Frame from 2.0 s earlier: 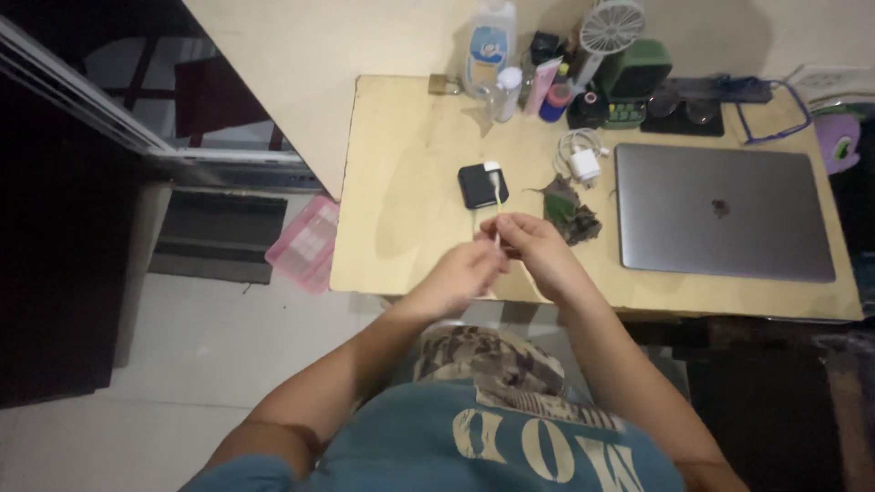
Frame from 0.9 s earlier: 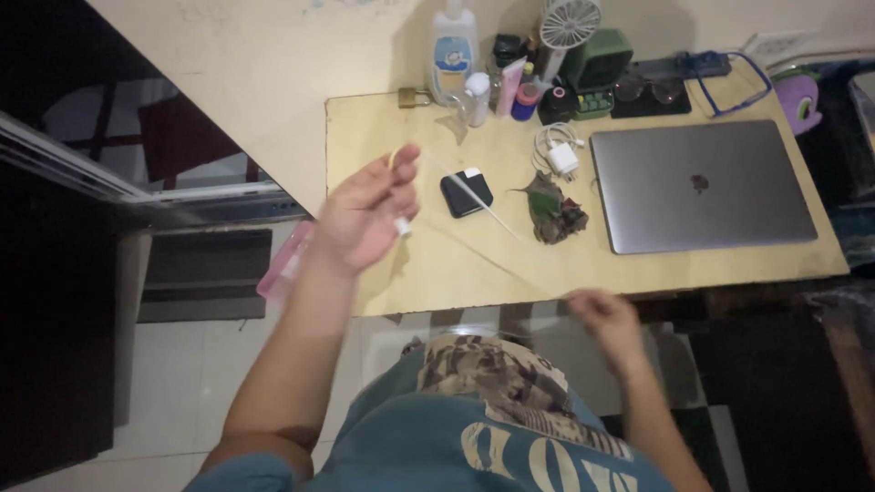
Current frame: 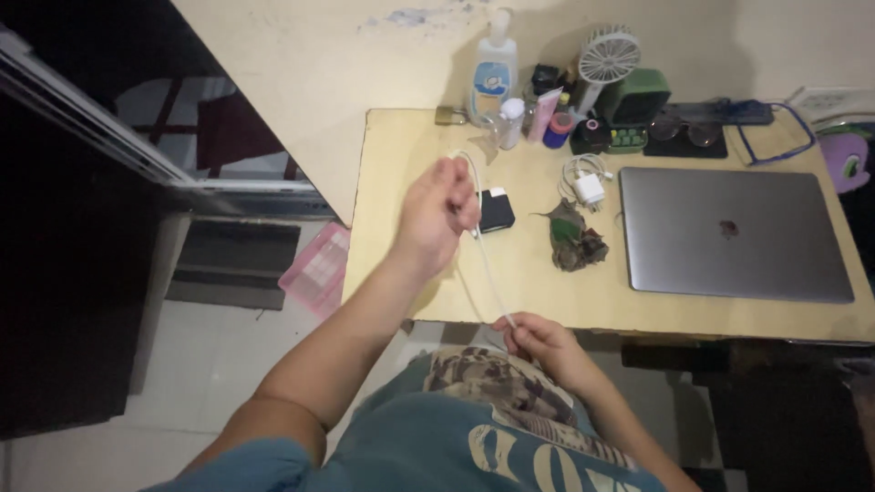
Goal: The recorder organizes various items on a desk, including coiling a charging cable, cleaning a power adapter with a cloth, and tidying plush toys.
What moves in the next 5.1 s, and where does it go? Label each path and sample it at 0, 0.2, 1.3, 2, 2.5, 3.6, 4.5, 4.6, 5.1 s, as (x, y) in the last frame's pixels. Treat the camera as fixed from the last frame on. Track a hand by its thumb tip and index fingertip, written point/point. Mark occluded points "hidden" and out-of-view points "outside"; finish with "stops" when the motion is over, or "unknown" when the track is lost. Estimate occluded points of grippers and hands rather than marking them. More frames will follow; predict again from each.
thick white charging cable: (479, 232) (521, 273) (540, 278) (565, 305) (496, 210) (545, 295) (554, 266) (564, 303) (532, 293)
left hand: (452, 166)/(465, 182) (527, 250)/(531, 256) (516, 234)/(528, 254) (572, 301)/(592, 303) (474, 179)/(506, 163) (536, 254)/(552, 282) (549, 266)/(560, 262) (564, 282)/(585, 292) (521, 252)/(540, 279)
right hand: (514, 332)/(498, 331) (533, 318)/(523, 319) (570, 261)/(544, 260) (589, 318)/(585, 320) (546, 331)/(534, 329) (572, 270)/(557, 265) (594, 327)/(590, 335) (609, 276)/(600, 280) (573, 273)/(564, 278)

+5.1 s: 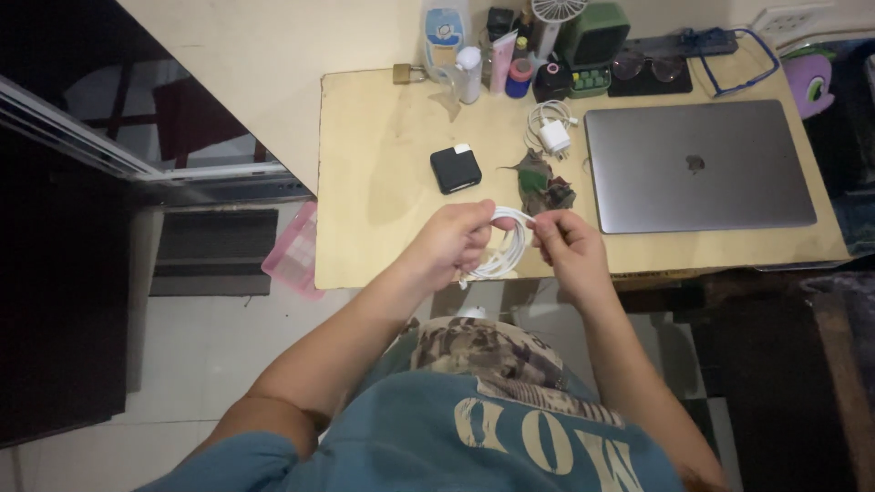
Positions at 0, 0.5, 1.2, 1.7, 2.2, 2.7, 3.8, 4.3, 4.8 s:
thick white charging cable: (502, 243) (445, 172) (516, 219) (463, 183) (504, 253) (506, 238) (497, 248) (496, 221) (502, 230)
left hand: (486, 202)/(507, 228) (424, 149)/(441, 146) (490, 183)/(502, 204) (430, 164)/(453, 165) (513, 222)/(516, 239) (482, 214)/(494, 219) (486, 222)/(491, 228) (477, 199)/(480, 195) (471, 218)/(480, 209)
right hand: (543, 221)/(535, 227) (520, 307)/(511, 304) (547, 235)/(536, 242) (503, 293)/(494, 278) (515, 210)/(516, 214) (543, 195)/(532, 211) (526, 211)/(517, 224) (508, 227)/(504, 207) (521, 221)/(520, 204)

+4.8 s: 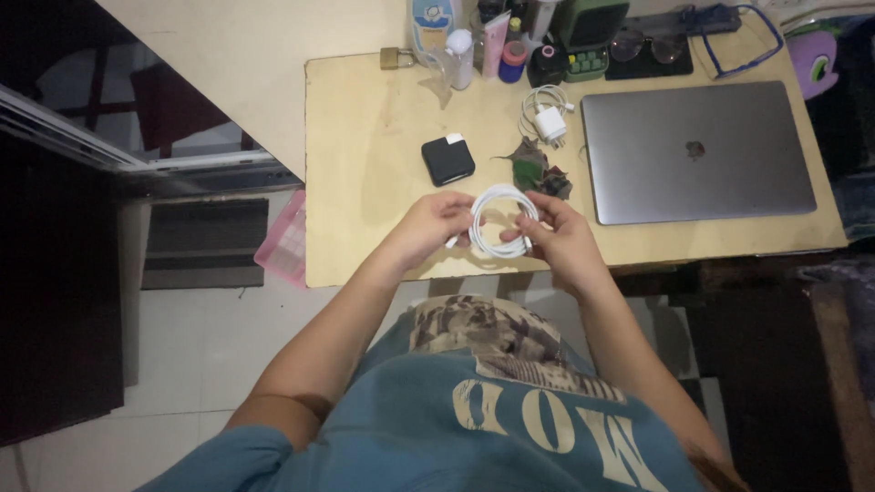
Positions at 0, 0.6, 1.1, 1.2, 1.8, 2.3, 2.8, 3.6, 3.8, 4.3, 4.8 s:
thick white charging cable: (502, 221) (486, 231) (461, 145) (463, 144) (473, 127) (446, 143) stops
white charger with thin cable: (548, 120) (548, 120) (548, 120) (548, 120) (538, 115) (540, 113) (465, 133) (447, 160) (449, 162) (449, 159) (498, 172)
left hand: (470, 213)/(479, 202) (473, 230)/(479, 223) (447, 145)/(444, 143) (446, 138)/(433, 139) (478, 147)/(449, 119) (521, 154)/(511, 135) (442, 125)/(435, 116) (429, 155)/(412, 139) (431, 159)/(412, 136) (428, 153)/(412, 135) (471, 155)/(464, 110)
right hand: (522, 216)/(521, 197) (529, 218)/(526, 205) (555, 177)/(547, 173) (554, 174)/(547, 172) (527, 125)/(553, 75) (539, 122)/(555, 76) (458, 151)/(470, 94) (436, 188)/(435, 117) (447, 192)/(437, 123) (447, 194)/(443, 132) (490, 199)/(484, 152)

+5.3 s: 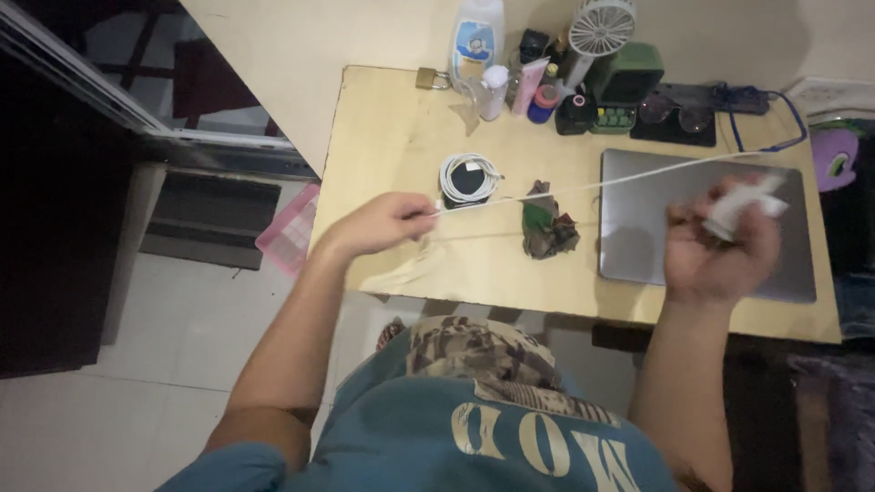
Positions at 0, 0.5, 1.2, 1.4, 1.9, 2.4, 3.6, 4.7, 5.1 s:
white charger with thin cable: (738, 205) (503, 254) (523, 252) (517, 260) stops
left hand: (434, 225)/(429, 227) (435, 224)/(446, 226) (411, 246)/(408, 249) (362, 244)/(358, 251) (452, 227)/(453, 233) (426, 232)/(421, 246) (427, 152)/(456, 160) (499, 156)/(516, 190) (493, 158)/(518, 175)
right hand: (767, 217)/(768, 185) (488, 272)/(509, 239) (582, 185)/(568, 184) (626, 184)/(608, 184) (569, 224)/(566, 172) (605, 181)/(596, 186) (576, 175)/(575, 165) (568, 154)/(537, 152) (548, 147)/(530, 138)

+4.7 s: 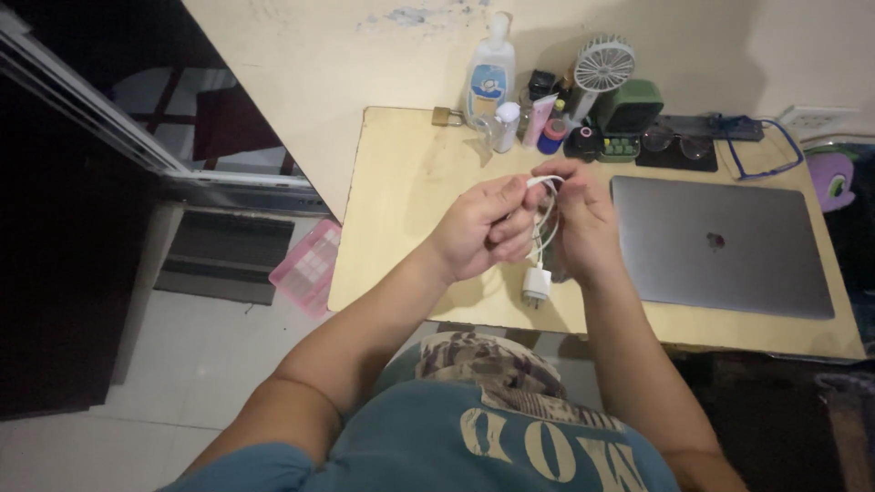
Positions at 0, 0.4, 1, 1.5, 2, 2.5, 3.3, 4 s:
white charger with thin cable: (539, 267) (535, 268) (532, 271) (539, 272) (478, 172) (526, 266) (502, 310) (523, 239)
left hand: (517, 176)/(534, 205) (510, 179)/(533, 193) (506, 179)/(532, 212) (476, 160)/(517, 164) (454, 139)/(483, 121) (525, 212)/(557, 229) (494, 170)/(512, 143) (488, 212)/(486, 240)
right hand: (576, 174)/(547, 174) (559, 167)/(542, 161) (553, 182)/(532, 189) (550, 224)/(541, 215) (513, 284)/(510, 276) (568, 205)/(558, 207) (492, 284)/(478, 287) (525, 255)/(534, 218)

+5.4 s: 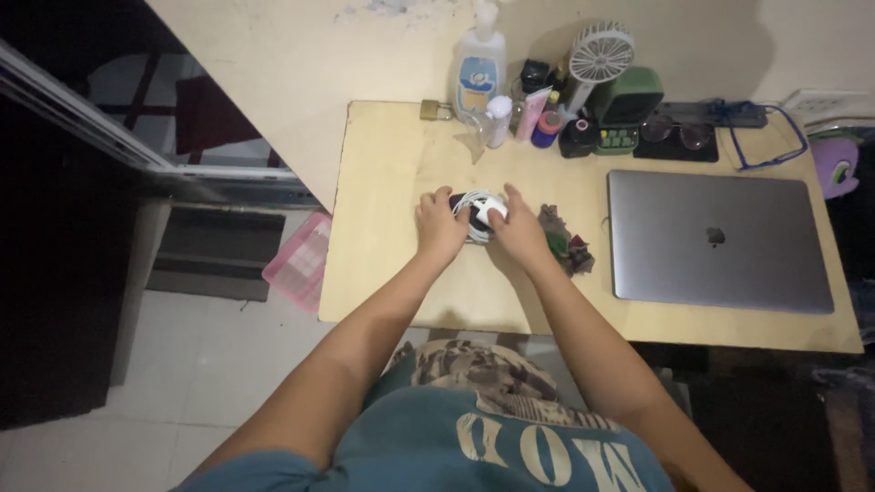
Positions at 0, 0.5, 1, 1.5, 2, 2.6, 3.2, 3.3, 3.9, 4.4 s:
thick white charging cable: (476, 217) (476, 204) (497, 205) (540, 223) (606, 191) (704, 137) outside outside outside outside
white charger with thin cable: (489, 212) (482, 206) (487, 212) (507, 226) (564, 219) (633, 208) (824, 186) (847, 179) (839, 159) (782, 130)
black square power adapter: (468, 215) (471, 206) (491, 213) (526, 231) (587, 200) (682, 152) outside outside outside outside
blue-framed glasses: (764, 135) (764, 135) (764, 135) (764, 135) (764, 135) (764, 135) (764, 135) (774, 124) (791, 96) (795, 91)
left hand: (466, 209)/(450, 193) (463, 205)/(444, 189) (471, 207)/(467, 201) (486, 217)/(482, 209) (548, 205)/(532, 189) (617, 186)/(600, 178) (765, 142)/(771, 154) (782, 142)/(779, 132) (811, 110)/(800, 107) (804, 100)/(803, 91)
right hand: (491, 212)/(506, 185) (483, 202)/(493, 184) (490, 209)/(505, 195) (511, 225)/(523, 209) (572, 218)/(586, 206) (654, 203)/(662, 193) (855, 182)/(825, 176) outside/(847, 169) (865, 158)/(844, 160) (783, 119)/(793, 126)

